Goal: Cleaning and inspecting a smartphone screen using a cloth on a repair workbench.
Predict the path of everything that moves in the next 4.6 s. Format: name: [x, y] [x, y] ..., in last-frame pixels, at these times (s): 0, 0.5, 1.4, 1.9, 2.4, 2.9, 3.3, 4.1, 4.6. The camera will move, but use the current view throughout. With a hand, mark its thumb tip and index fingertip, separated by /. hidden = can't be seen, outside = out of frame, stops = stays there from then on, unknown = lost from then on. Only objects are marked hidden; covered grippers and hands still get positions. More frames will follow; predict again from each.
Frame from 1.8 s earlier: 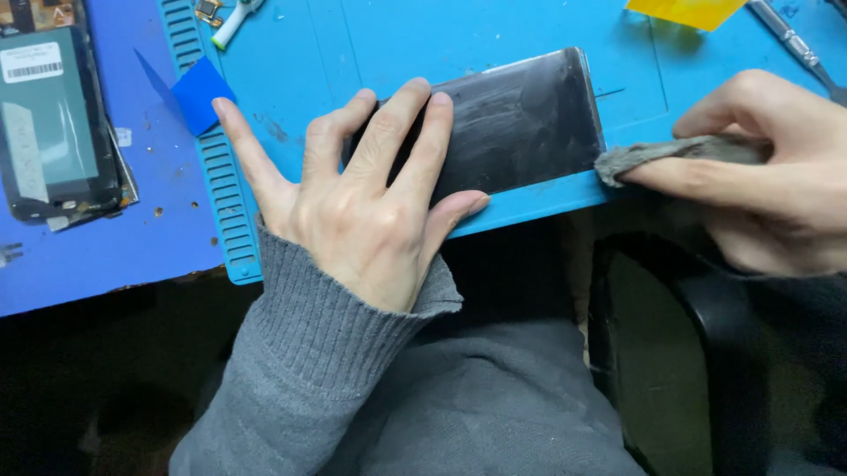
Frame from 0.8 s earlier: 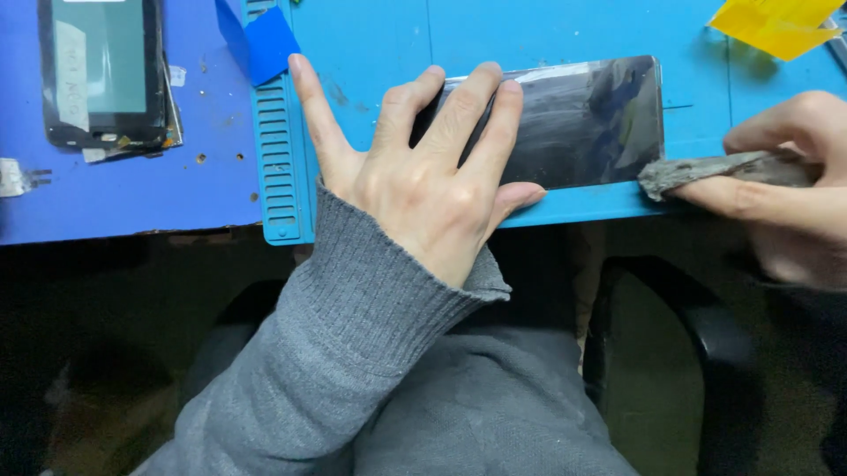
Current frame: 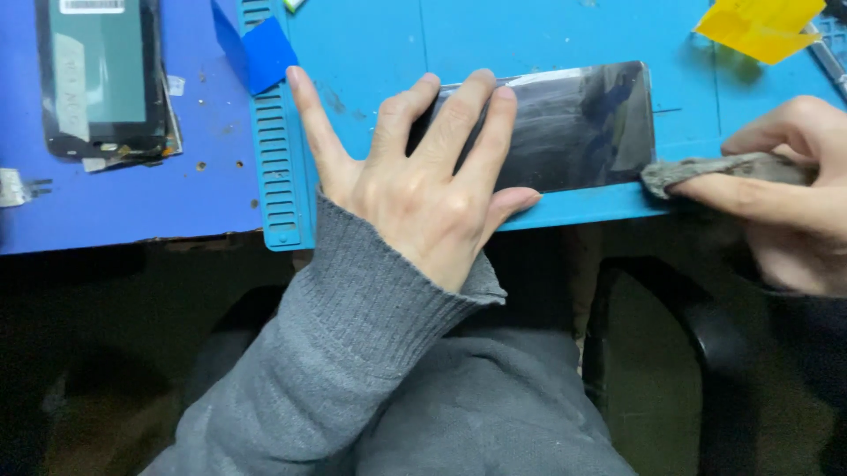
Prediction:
grey cleaning cloth: [715, 171] [638, 193] [484, 194] [581, 195] [698, 280] [543, 335] [423, 383] [352, 293] [374, 312]
left hand: [536, 187]/[505, 97] [538, 190]/[500, 99] [419, 180]/[353, 58] [388, 155]/[356, 63] [446, 188]/[437, 175] [513, 392]/[531, 305] [415, 408]/[403, 385] [347, 289]/[325, 278] unknown
right hand: [701, 209]/[701, 164] [689, 238]/[616, 210] [528, 213]/[483, 203] [590, 217]/[600, 199] [686, 309]/[692, 285] [550, 363]/[528, 341] [461, 383]/[453, 367] unknown

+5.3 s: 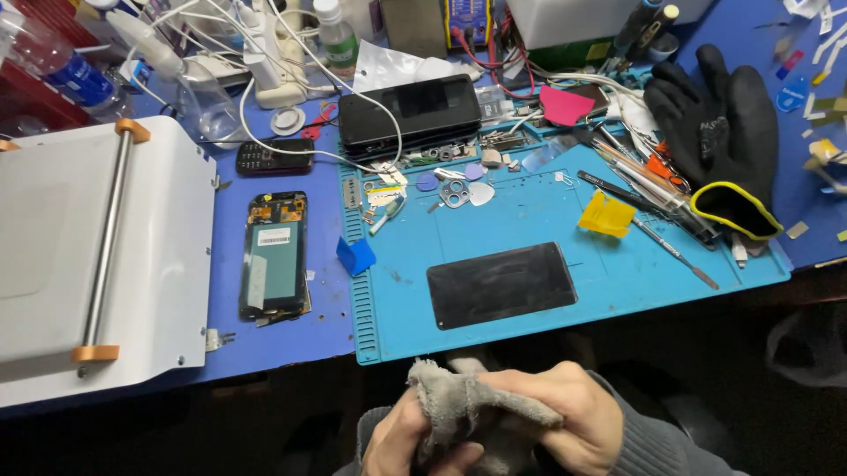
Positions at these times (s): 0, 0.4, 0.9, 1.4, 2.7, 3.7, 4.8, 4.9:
grey cleaning cloth: [476, 413] [502, 393] [472, 374] [392, 394] [390, 379] [248, 420] [282, 446] [304, 444]
clear spray bottle: [199, 93] [199, 93] [199, 93] [199, 93] [199, 93] hidden outside [327, 385]
left hand: [478, 445]/[462, 381] [498, 412]/[483, 348] [426, 371]/[456, 364] [374, 398]/[395, 353] [390, 410]/[405, 370] [220, 434]/[261, 454] outside/[287, 414] [272, 463]/[305, 413]
right hand: [505, 416]/[469, 388] [529, 420]/[547, 425] [513, 389]/[492, 370] [434, 387]/[431, 383] [433, 267]/[406, 233] [197, 152]/[207, 92] outside [300, 364]/[330, 344]

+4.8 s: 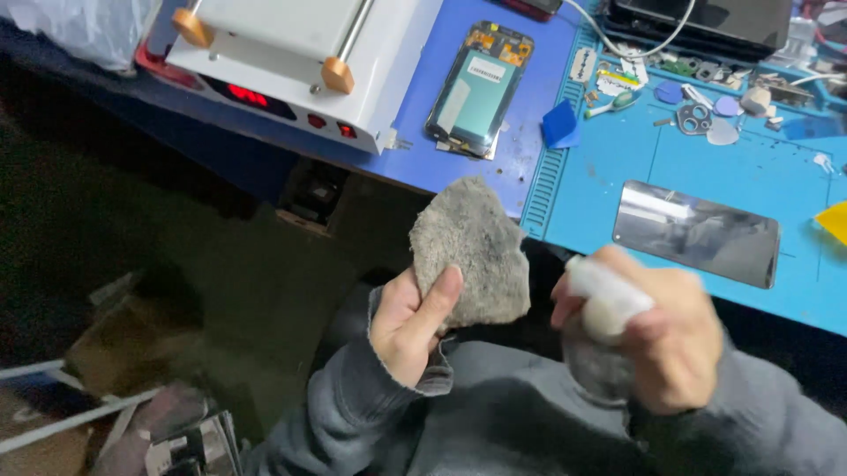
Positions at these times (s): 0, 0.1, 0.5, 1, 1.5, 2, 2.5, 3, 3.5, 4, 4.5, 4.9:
grey cleaning cloth: [472, 255] [478, 266] [464, 254] [513, 256] [684, 353] [731, 351] [722, 336] [709, 351] [782, 333] [809, 306] [654, 241] [647, 206]
clear spray bottle: [602, 337] [686, 192] [608, 13] outside hidden hidden hidden hidden hidden hidden hidden hidden
left hand: [449, 272]/[470, 234] [454, 264]/[478, 243] [445, 233]/[462, 213] [503, 241]/[511, 233] [694, 352]/[668, 351] [760, 304]/[751, 291] [753, 385]/[754, 302] [703, 311]/[730, 309] [738, 324]/[730, 337] [701, 330]/[724, 316] [650, 246]/[639, 151] [631, 272]/[633, 150]
right hand: [652, 309]/[569, 320] [736, 140]/[630, 171] unknown

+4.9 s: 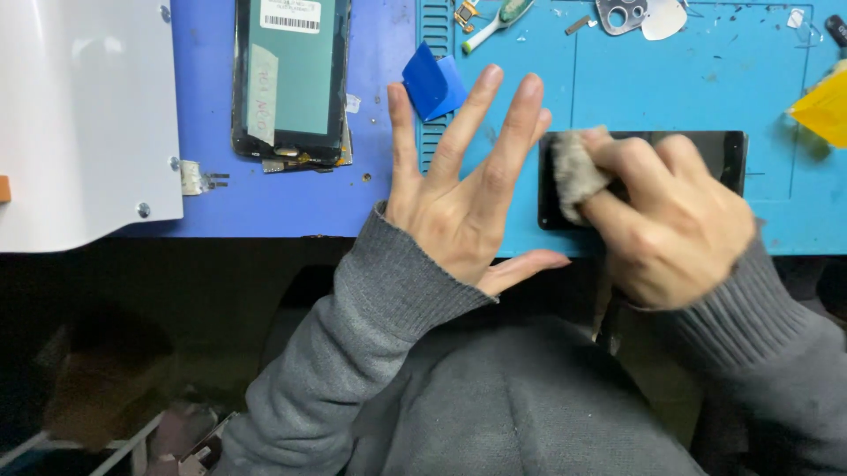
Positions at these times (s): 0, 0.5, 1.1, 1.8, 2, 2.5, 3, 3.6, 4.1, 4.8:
grey cleaning cloth: [577, 175] [591, 172] [563, 213] [571, 238] [630, 254] [589, 236] [599, 243] [609, 226] [611, 243] [621, 243]
left hand: [573, 258]/[541, 109] [570, 274]/[549, 105] [572, 241]/[559, 114] [543, 197]/[564, 116] [540, 224]/[564, 115] [494, 218]/[554, 128] [524, 192]/[536, 187] [514, 183]/[522, 210] [521, 183]/[529, 206] [515, 181]/[522, 209]
right hand: [607, 207]/[574, 176] [622, 208]/[579, 164] [606, 233]/[588, 220] [605, 247]/[572, 228] [651, 271]/[620, 242] [608, 231]/[603, 229] [605, 247]/[605, 251] [616, 270]/[647, 265] [617, 272]/[633, 275] [634, 266]/[629, 262]

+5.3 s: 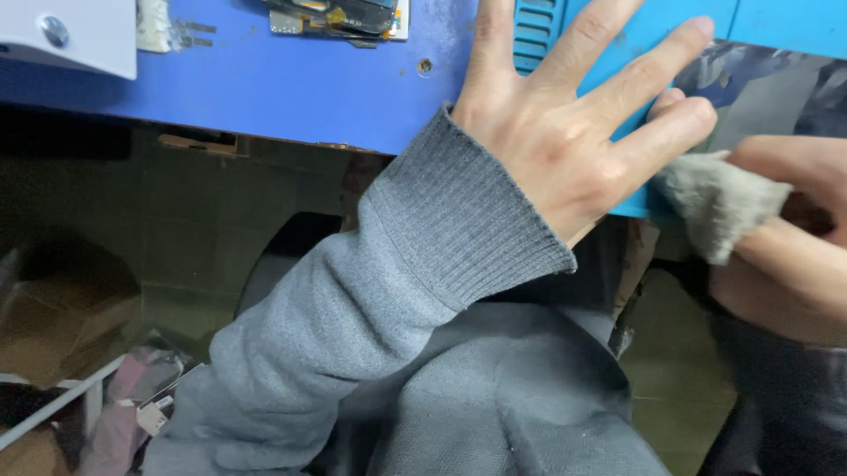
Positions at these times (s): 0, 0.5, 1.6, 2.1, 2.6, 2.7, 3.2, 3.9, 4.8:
grey cleaning cloth: [721, 201] [731, 210] [729, 210] [728, 206] [786, 202] [712, 190] [702, 183] outside [788, 192]
left hand: [645, 76]/[658, 124] [638, 78]/[649, 125] [643, 94]/[665, 120] [645, 89]/[662, 117] [697, 213]/[679, 108] [738, 236]/[678, 105] [677, 119]/[708, 68] [798, 253]/[778, 17] [808, 233]/[763, 10]
right hand: [717, 246]/[751, 245] [735, 237]/[750, 239] [729, 215]/[731, 227] [726, 233]/[735, 221] [766, 245]/[733, 192] [767, 227]/[713, 198] [765, 201]/[736, 193] outside [813, 230]/[776, 215]

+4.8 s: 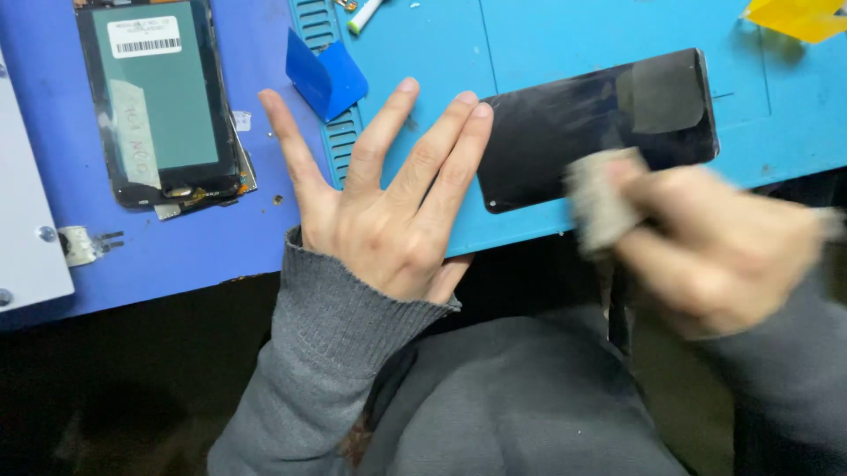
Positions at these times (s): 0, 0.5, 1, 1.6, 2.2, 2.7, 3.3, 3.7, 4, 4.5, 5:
grey cleaning cloth: [602, 198] [666, 206] [752, 173] [640, 155] [572, 148] [573, 120] [572, 122] [555, 130] [514, 135] [713, 94] outside
left hand: [501, 287]/[482, 106] [496, 282]/[489, 110] [531, 244]/[478, 94] [522, 187]/[467, 72] [518, 190]/[465, 72] [508, 189]/[462, 71] [511, 192]/[457, 80] [533, 194]/[447, 60] [525, 195]/[457, 67] [543, 200]/[479, 61] [549, 204]/[539, 87]
right hand: [628, 224]/[604, 217] [684, 229]/[644, 205] [728, 166]/[709, 158] [635, 185]/[616, 173] [620, 147]/[612, 155] [625, 129]/[606, 140] [627, 130]/[593, 136] [571, 166]/[554, 157] [573, 138]/[554, 147] [701, 123]/[693, 137] [822, 187]/outside

